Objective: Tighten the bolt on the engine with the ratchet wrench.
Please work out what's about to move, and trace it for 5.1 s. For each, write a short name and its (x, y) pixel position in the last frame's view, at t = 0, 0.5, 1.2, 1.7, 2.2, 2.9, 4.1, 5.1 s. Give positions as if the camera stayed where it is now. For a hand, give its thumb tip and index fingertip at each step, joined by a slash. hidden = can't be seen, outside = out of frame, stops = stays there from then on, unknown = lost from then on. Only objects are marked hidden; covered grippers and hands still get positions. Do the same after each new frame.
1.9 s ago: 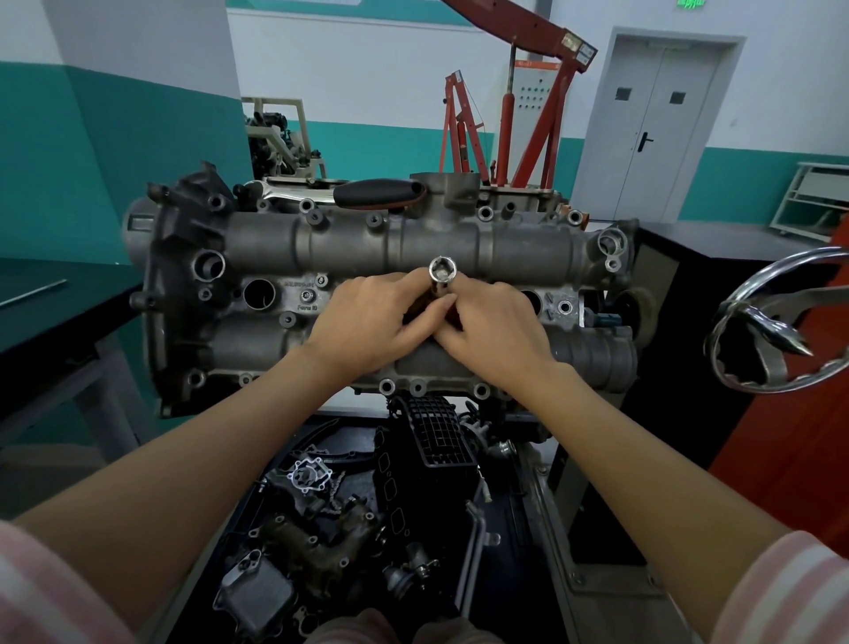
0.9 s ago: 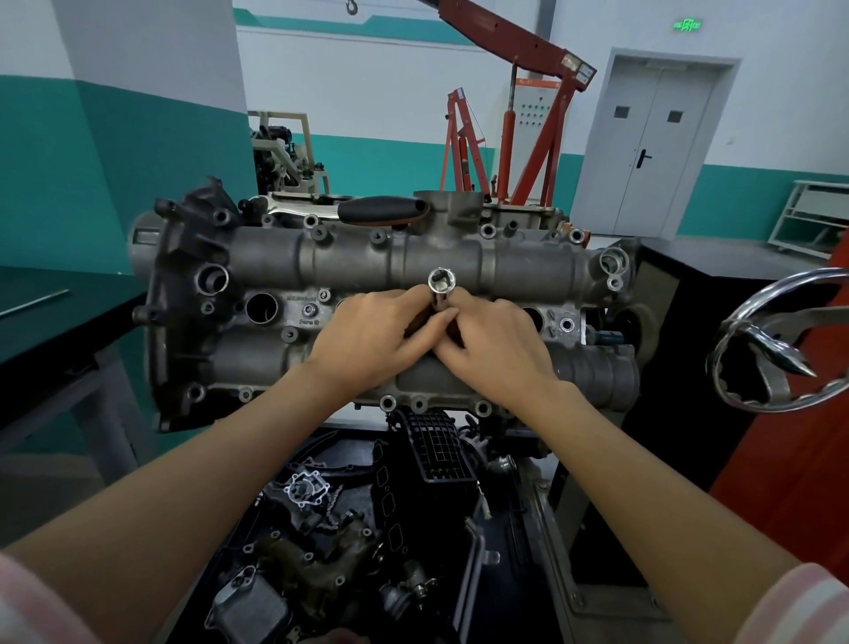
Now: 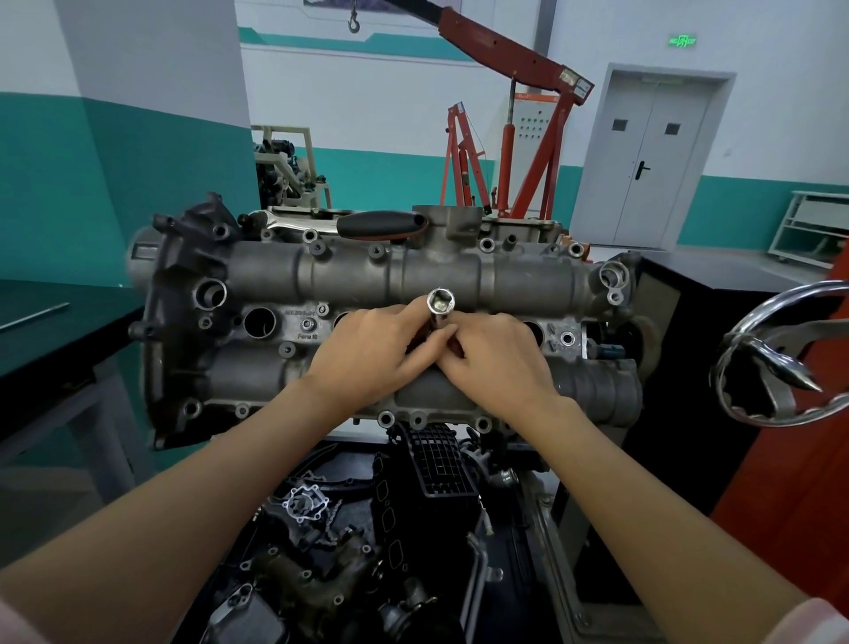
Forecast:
right hand: (430, 327)/(437, 330) (433, 328)/(440, 331) (427, 329)/(438, 336) (426, 328)/(442, 315) (425, 331)/(448, 317) (429, 326)/(439, 332) (430, 330)/(444, 320) (427, 332)/(446, 325)

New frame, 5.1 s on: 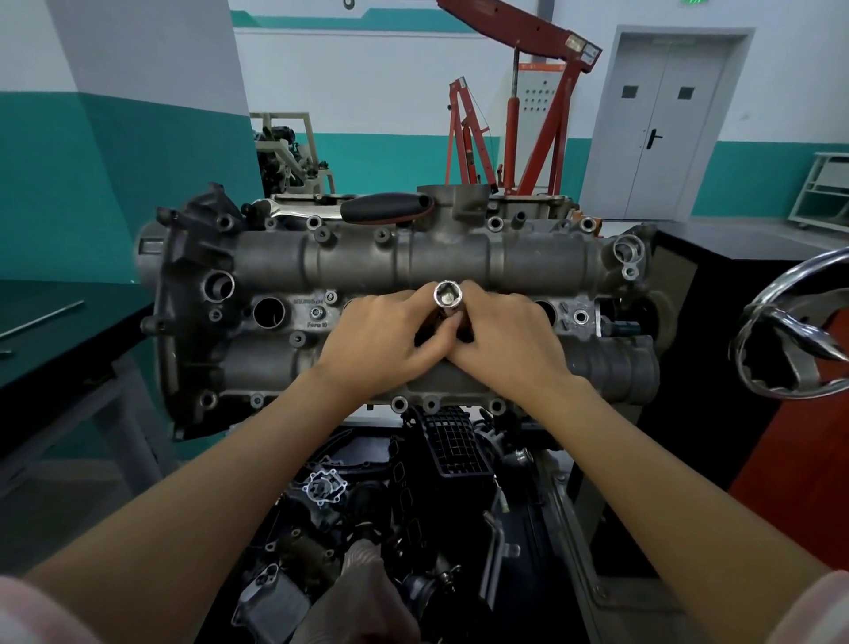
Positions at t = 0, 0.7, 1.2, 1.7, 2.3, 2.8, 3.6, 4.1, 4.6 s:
right hand: (437, 316)/(456, 308) (434, 314)/(450, 300) (437, 312)/(453, 292) (445, 309)/(458, 326) (445, 312)/(459, 325) (437, 314)/(451, 308) (442, 312)/(458, 311) (443, 322)/(459, 311) (444, 318)/(462, 324)

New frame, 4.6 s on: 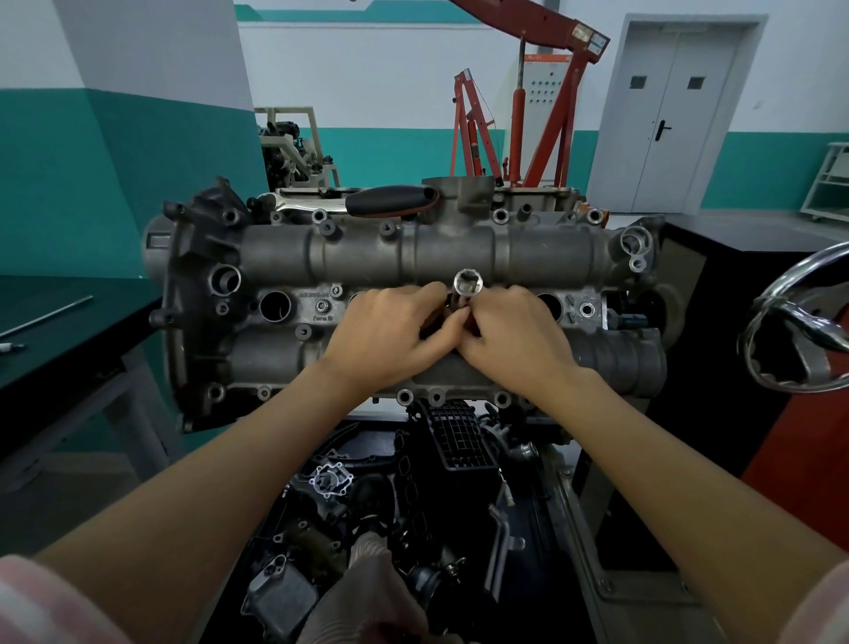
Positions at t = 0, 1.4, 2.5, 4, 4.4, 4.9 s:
right hand: (449, 311)/(467, 317) (440, 308)/(458, 302) (450, 309)/(469, 322) (448, 308)/(459, 322) (450, 309)/(466, 325) (446, 313)/(462, 319)

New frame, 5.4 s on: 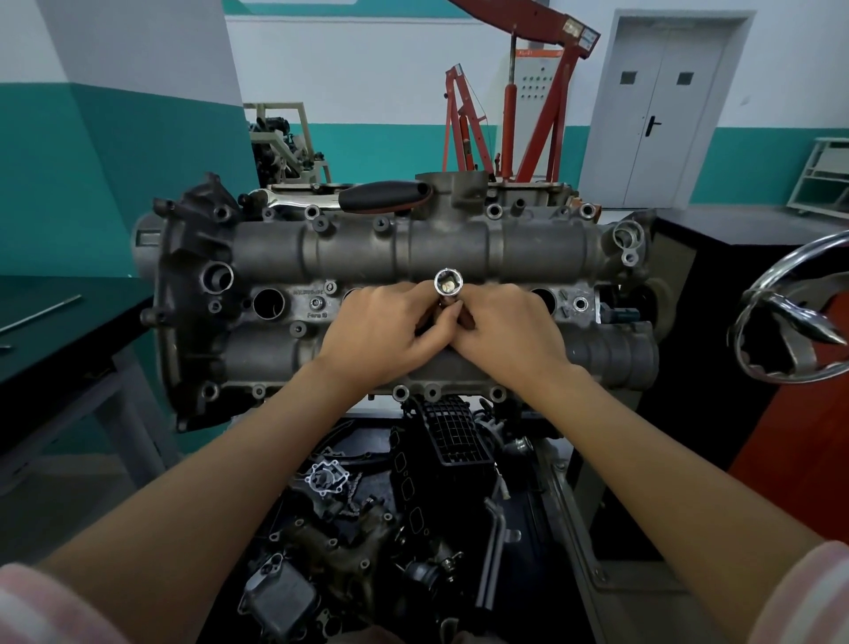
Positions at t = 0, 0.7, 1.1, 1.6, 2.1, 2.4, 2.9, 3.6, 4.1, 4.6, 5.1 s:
left hand: (459, 300)/(440, 305) (457, 301)/(439, 306) (457, 301)/(437, 308) (459, 304)/(435, 310) (464, 301)/(438, 306) (460, 305)/(426, 316) (460, 298)/(433, 313) (459, 298)/(435, 303) (458, 301)/(427, 314) stops
right hand: (443, 306)/(456, 314) (443, 303)/(451, 308) (443, 302)/(454, 313) (441, 306)/(457, 309) (446, 305)/(460, 313) (440, 303)/(459, 292) (445, 302)/(452, 299) (440, 302)/(456, 289) (442, 300)/(457, 291) (442, 301)/(455, 297) (442, 302)/(457, 302)

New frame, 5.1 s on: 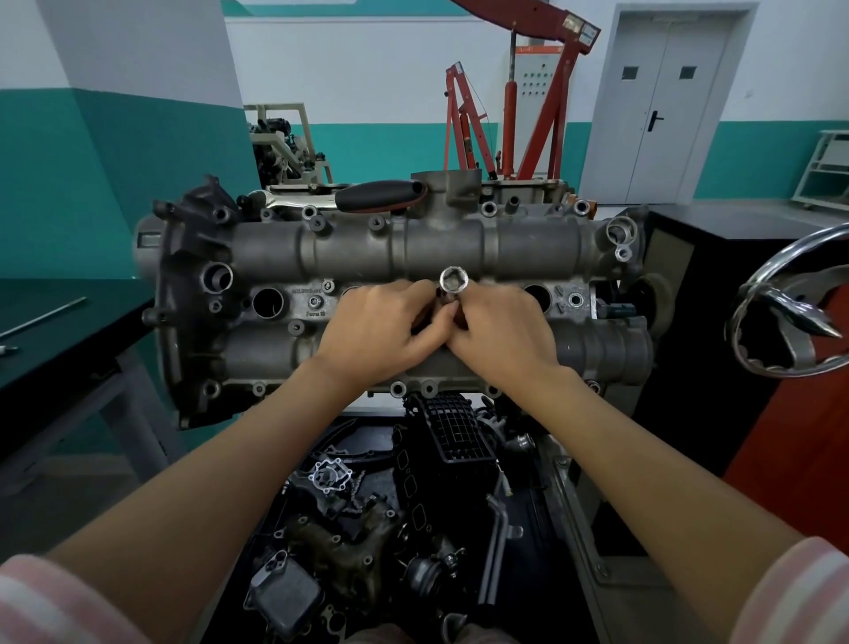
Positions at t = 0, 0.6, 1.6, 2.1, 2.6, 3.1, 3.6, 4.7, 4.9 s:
left hand: (455, 301)/(427, 312) (453, 297)/(429, 304) (450, 297)/(423, 304) (456, 296)/(428, 293) (453, 297)/(423, 297) (454, 298)/(422, 301) stops

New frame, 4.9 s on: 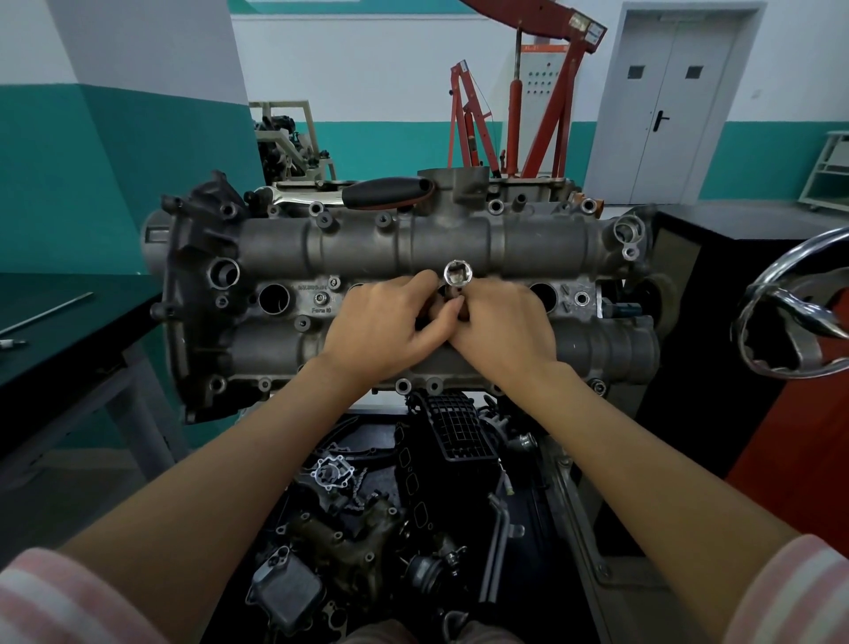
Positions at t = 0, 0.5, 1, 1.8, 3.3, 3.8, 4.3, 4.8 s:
left hand: (459, 296)/(430, 302) (460, 298)/(429, 304) (461, 297)/(444, 284) (468, 287)/(445, 297) (465, 279)/(444, 287) (473, 279)/(456, 290) (466, 285)/(450, 292) (474, 283)/(442, 299)
right hand: (437, 293)/(456, 304) (441, 293)/(456, 297) (447, 299)/(456, 290) (442, 296)/(453, 300) (437, 304)/(448, 285) (430, 303)/(448, 289) (444, 305)/(460, 301) (439, 306)/(461, 308)

